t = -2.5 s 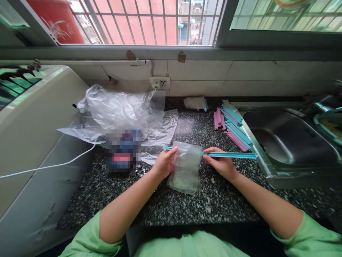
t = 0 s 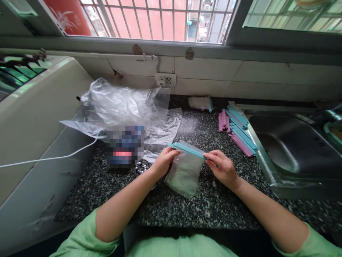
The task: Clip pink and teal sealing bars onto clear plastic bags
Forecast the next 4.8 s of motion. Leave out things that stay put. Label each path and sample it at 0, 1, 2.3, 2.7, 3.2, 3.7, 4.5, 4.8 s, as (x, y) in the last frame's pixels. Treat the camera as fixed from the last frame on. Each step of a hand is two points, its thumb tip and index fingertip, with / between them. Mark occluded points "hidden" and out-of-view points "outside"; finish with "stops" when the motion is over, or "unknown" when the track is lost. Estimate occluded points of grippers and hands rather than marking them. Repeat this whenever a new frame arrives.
teal sealing clip: (187, 150) (192, 158) (199, 147) (190, 157) (190, 148) (191, 145) (208, 101) (210, 100)
larger translucent plastic bag: (185, 170) (184, 175) (195, 167) (191, 178) (191, 165) (190, 162) (198, 105) (200, 101)
left hand: (181, 152)/(179, 154) (183, 149)/(179, 154) (190, 166)/(182, 171) (190, 158)/(185, 158) (183, 150)/(179, 149) (190, 148)/(188, 149) (196, 108)/(186, 97) (193, 106)/(188, 93)
right hand: (208, 160)/(202, 154) (204, 162)/(202, 154) (212, 154)/(211, 154) (205, 160)/(203, 157) (207, 157)/(209, 146) (206, 150)/(203, 147) (210, 111)/(212, 111) (211, 108)/(212, 109)

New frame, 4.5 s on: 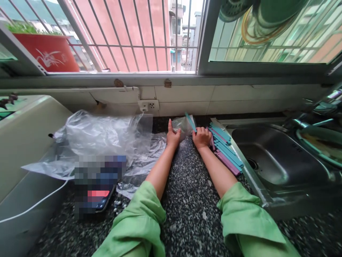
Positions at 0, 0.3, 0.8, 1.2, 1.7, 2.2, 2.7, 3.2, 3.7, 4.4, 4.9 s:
small clear zip bag: hidden hidden hidden hidden (111, 149) (105, 147) (168, 179) (170, 195) (167, 189) (174, 201) (169, 207)
left hand: (180, 130)/(170, 120) (178, 127)/(172, 115) (180, 130)/(172, 119) (176, 139)/(178, 132) (97, 147)/(91, 141) (77, 139)/(77, 137) (154, 180)/(158, 178) (159, 190)/(164, 185) (151, 183)/(156, 184) (162, 187)/(161, 193) (162, 194)/(158, 195)
right hand: (194, 131)/(196, 130) (195, 127)/(197, 128) (192, 126)/(196, 125) (183, 131)/(182, 132) (121, 148)/(125, 144) (126, 146)/(126, 141) (185, 170)/(181, 170) (179, 183)/(183, 186) (180, 185)/(181, 185) (185, 192)/(181, 193) (184, 203)/(178, 205)

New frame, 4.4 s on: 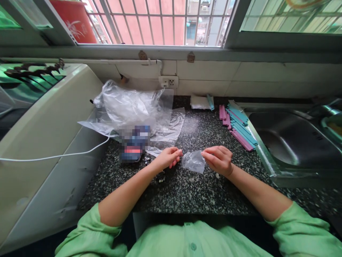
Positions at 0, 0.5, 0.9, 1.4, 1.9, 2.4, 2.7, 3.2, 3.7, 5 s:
small clear zip bag: (193, 161) (191, 163) (187, 156) (185, 164) (188, 162) (188, 168) (189, 167) (188, 167) stops
left hand: (184, 150)/(182, 156) (186, 153)/(181, 156) (179, 145)/(177, 149) (182, 150)/(178, 151) (185, 153)/(183, 152) (186, 156)/(183, 158) (186, 156)/(182, 157) (185, 156)/(182, 158) (186, 157)/(182, 159) (186, 157)/(185, 159)
right hand: (203, 155)/(199, 156) (204, 160)/(200, 161) (205, 151)/(201, 150) (194, 164)/(199, 168) (194, 157)/(195, 160) (194, 156)/(196, 159) (196, 155)/(198, 159) (195, 155)/(197, 158) (195, 157)/(196, 160) (192, 159)/(193, 159)

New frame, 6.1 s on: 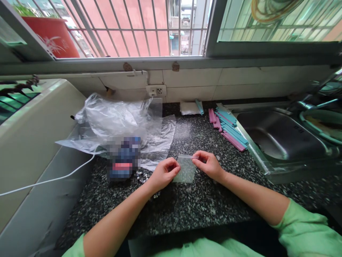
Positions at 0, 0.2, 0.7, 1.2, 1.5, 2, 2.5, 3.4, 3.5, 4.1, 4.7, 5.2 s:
small clear zip bag: (185, 169) (184, 170) (177, 163) (176, 164) (176, 166) (178, 169) (180, 172) (180, 168) (179, 169) (179, 171) (176, 175) (178, 176)
pink sealing clip: hidden hidden (212, 116) (211, 116) (206, 128) (189, 155) (184, 165) (184, 160) (184, 158) (184, 158) (182, 162) (182, 163)
left hand: (181, 168)/(179, 172) (182, 168)/(181, 166) (177, 160)/(173, 163) (177, 160)/(176, 156) (176, 159)/(176, 156) (178, 161)/(175, 166) (178, 162)/(177, 167) (180, 165)/(179, 163) (179, 166)/(179, 162) (177, 169)/(182, 158) (173, 156)/(178, 165) (172, 155)/(176, 164)
right hand: (191, 160)/(193, 162) (191, 160)/(194, 165) (208, 123)/(209, 124) (210, 114)/(215, 118) (211, 132)/(214, 134) (199, 161)/(200, 160) (196, 167)/(194, 168) (197, 163)/(197, 162) (197, 163)/(197, 162) (195, 164)/(197, 165) (194, 168)/(193, 165) (196, 167)/(193, 164)

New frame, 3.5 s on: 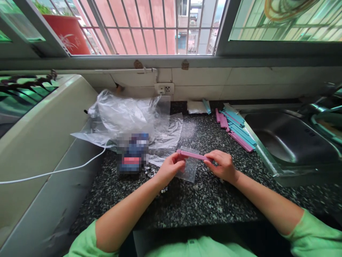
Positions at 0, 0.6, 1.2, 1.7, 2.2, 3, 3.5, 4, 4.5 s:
pink sealing clip: (192, 155) (192, 154) (191, 159) (190, 159) (191, 159) (191, 158) (192, 156) (208, 155) (210, 155)
left hand: (187, 162)/(187, 159) (185, 165)/(190, 155) (182, 152)/(185, 161) (181, 151)/(184, 160) (181, 151)/(184, 159) (181, 152)/(184, 159) (179, 151)/(182, 157) stops

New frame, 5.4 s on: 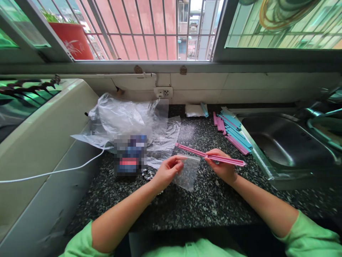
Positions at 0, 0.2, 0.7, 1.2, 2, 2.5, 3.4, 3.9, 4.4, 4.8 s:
pink sealing clip: (208, 156) (207, 161) (203, 165) (200, 163) (201, 162) (198, 163) (187, 164) (188, 167) (191, 165) (191, 163)
left hand: (184, 163)/(187, 160) (186, 165)/(187, 161) (184, 161)/(183, 159) (184, 161)/(181, 163) (182, 160)/(178, 169) (183, 160)/(181, 169) (184, 166)/(182, 172) (190, 169)/(190, 173) (190, 169)/(189, 174) (187, 165)/(185, 167)
right hand: (206, 157)/(206, 156) (204, 162)/(204, 161) (201, 166)/(200, 165) (200, 166)/(199, 164) (201, 165)/(200, 162) (203, 165)/(203, 165) (202, 168)/(199, 165) (199, 165)/(198, 165) (201, 162)/(202, 167) (203, 161)/(203, 164)

